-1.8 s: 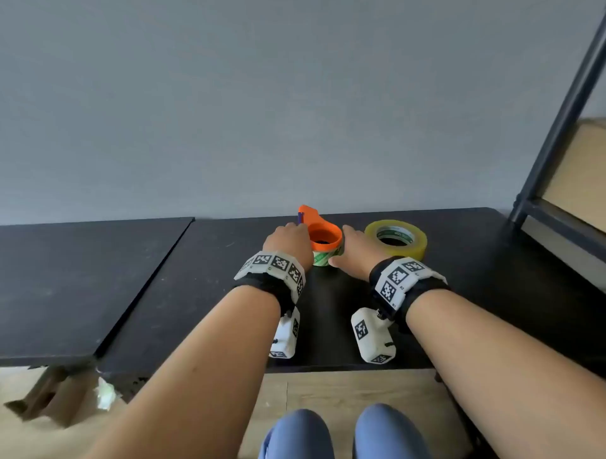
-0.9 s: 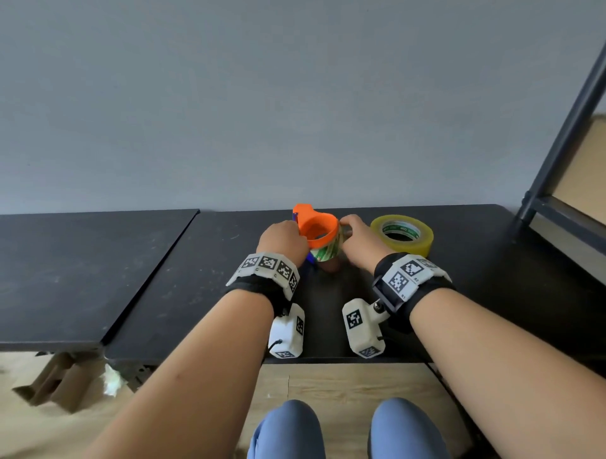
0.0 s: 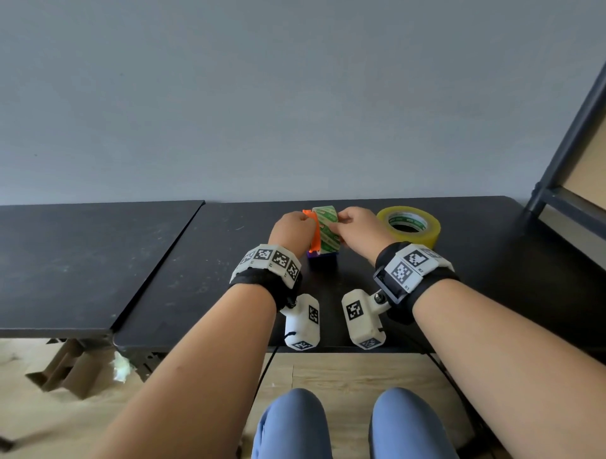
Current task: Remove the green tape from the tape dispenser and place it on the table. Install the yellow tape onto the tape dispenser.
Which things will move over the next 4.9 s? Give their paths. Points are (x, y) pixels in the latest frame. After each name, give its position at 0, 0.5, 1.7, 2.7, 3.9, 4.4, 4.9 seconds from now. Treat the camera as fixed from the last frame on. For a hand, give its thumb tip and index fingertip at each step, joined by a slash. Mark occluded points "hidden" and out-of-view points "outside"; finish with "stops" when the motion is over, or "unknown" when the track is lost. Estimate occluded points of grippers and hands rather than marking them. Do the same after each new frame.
orange and purple tape dispenser: (313, 237) (312, 236) (315, 235) (321, 237) (327, 220) (321, 228) (318, 239)
green striped tape roll: (327, 228) (328, 229) (350, 217) (474, 248) (490, 260) stops
left hand: (308, 224)/(316, 230) (304, 236)/(311, 234) (299, 235)/(302, 234) (424, 248)/(421, 240) (318, 225)/(318, 214) (302, 214)/(298, 209) (294, 234)/(292, 229)
right hand: (329, 223)/(329, 225) (331, 224)/(333, 227) (356, 215)/(358, 215) (490, 257)/(485, 243) (372, 230)/(362, 221) (341, 243)/(345, 230) (341, 243)/(343, 227)

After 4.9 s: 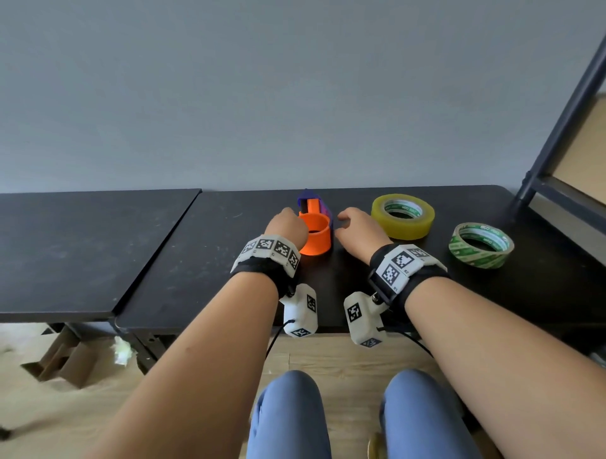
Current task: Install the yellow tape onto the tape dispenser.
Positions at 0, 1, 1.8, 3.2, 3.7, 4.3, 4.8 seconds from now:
orange and purple tape dispenser: (315, 225) (319, 225) (350, 218) (312, 238) stops
yellow tape roll: (402, 216) (402, 216) (402, 213) (314, 185) (310, 209) (312, 217) (312, 231)
left hand: (292, 220)/(290, 216) (315, 243)/(301, 209) (350, 210)/(341, 197) (297, 188)/(292, 201) (291, 207)/(288, 221) (293, 205)/(287, 227) (290, 217)/(284, 227)
right hand: (339, 229)/(340, 213) (362, 216)/(360, 210) (393, 237)/(396, 219) (339, 210)/(319, 195) (326, 222)/(333, 201) (331, 230)/(337, 211) (319, 233)/(321, 236)

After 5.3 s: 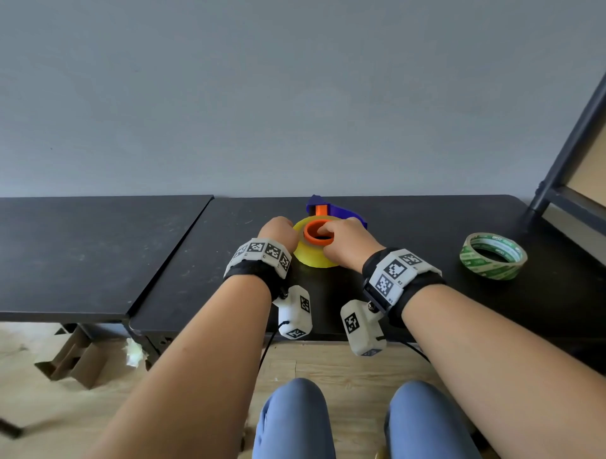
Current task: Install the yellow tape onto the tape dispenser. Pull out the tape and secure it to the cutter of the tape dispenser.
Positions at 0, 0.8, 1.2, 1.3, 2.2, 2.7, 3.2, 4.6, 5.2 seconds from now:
orange and purple tape dispenser: (323, 221) (331, 208) (345, 202) (349, 199) (339, 173) (338, 172) (335, 175) (342, 202) (340, 203)
yellow tape roll: (316, 241) (324, 229) (338, 222) (340, 219) (345, 202) (346, 196) stops
left hand: (289, 233)/(291, 235) (299, 213)/(305, 231) (318, 200)/(324, 217) (324, 201)/(330, 214) (344, 195)/(342, 196) (343, 181)/(341, 190) (340, 189)/(339, 187) stops
right hand: (326, 245)/(315, 230) (326, 238)/(323, 218) (341, 230)/(333, 215) (345, 226)/(337, 212) (356, 193)/(352, 203) (355, 182)/(355, 191) (352, 181)/(351, 188) (351, 188)/(350, 194) (347, 192)/(344, 195)

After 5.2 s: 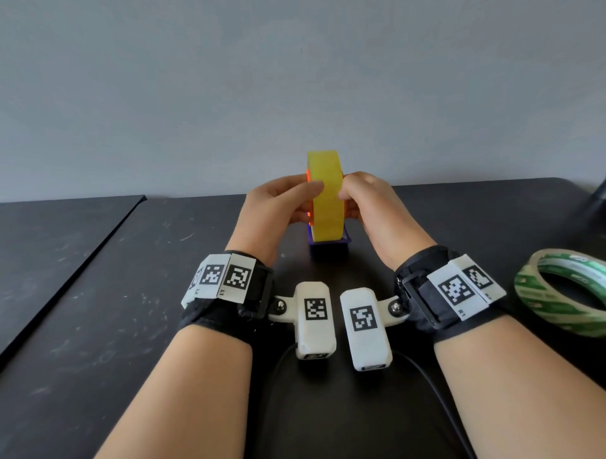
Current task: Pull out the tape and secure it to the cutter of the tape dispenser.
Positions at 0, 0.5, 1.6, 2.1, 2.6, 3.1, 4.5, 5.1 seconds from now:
left hand: (319, 184)/(321, 182) (325, 191)/(325, 186) (326, 188)/(325, 190) (324, 195)/(326, 193) (325, 189)/(324, 193) (326, 188)/(326, 194) (322, 187)/(324, 192) (325, 204)/(326, 197)
right hand: (330, 192)/(326, 195) (334, 200)/(329, 197) (333, 183)/(324, 194) (332, 196)/(334, 200) (336, 187)/(335, 198) (337, 183)/(332, 192) (335, 191)/(345, 199) (336, 186)/(344, 198)

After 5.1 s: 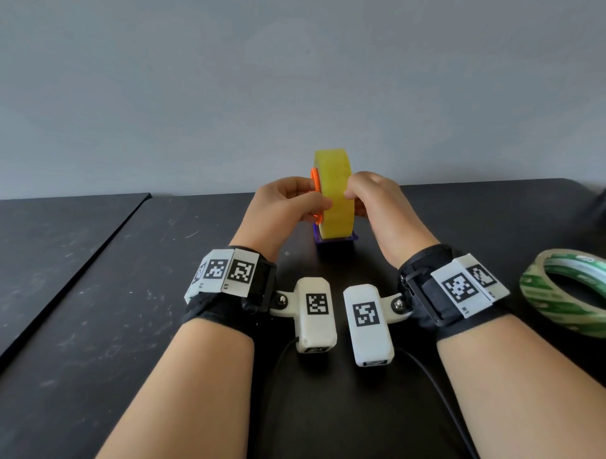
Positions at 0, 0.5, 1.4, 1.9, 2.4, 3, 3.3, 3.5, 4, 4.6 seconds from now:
left hand: (329, 202)/(330, 196) (323, 184)/(326, 190) (324, 182)/(328, 192) (329, 199)/(328, 193) (322, 179)/(326, 190) (321, 176)/(326, 192) (330, 203)/(327, 191) (326, 199)/(327, 191) (321, 180)/(322, 186) (322, 177)/(320, 189)
right hand: (341, 185)/(349, 196) (339, 196)/(343, 200) (343, 202)/(348, 203) (339, 195)/(341, 201) (336, 193)/(335, 200) (336, 186)/(335, 198) (338, 186)/(332, 197) (337, 185)/(335, 197) (337, 198)/(335, 201) (335, 185)/(326, 199)

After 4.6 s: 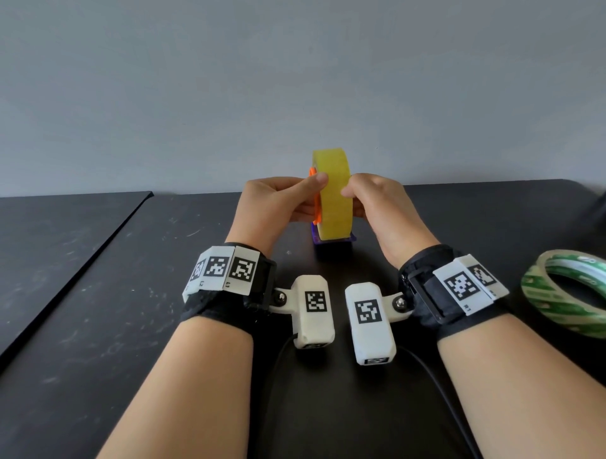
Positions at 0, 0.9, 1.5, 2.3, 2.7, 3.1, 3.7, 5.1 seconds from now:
left hand: (324, 176)/(323, 189) (322, 180)/(323, 189) (333, 202)/(326, 193) (334, 198)/(329, 194) (322, 174)/(323, 192) (329, 196)/(328, 192) (329, 191)/(328, 193) (320, 186)/(322, 190)
right hand: (338, 185)/(328, 198) (339, 194)/(333, 200) (339, 187)/(338, 197) (338, 181)/(329, 192) (337, 194)/(335, 206) (338, 193)/(345, 201) (337, 190)/(331, 200) (336, 197)/(330, 204)

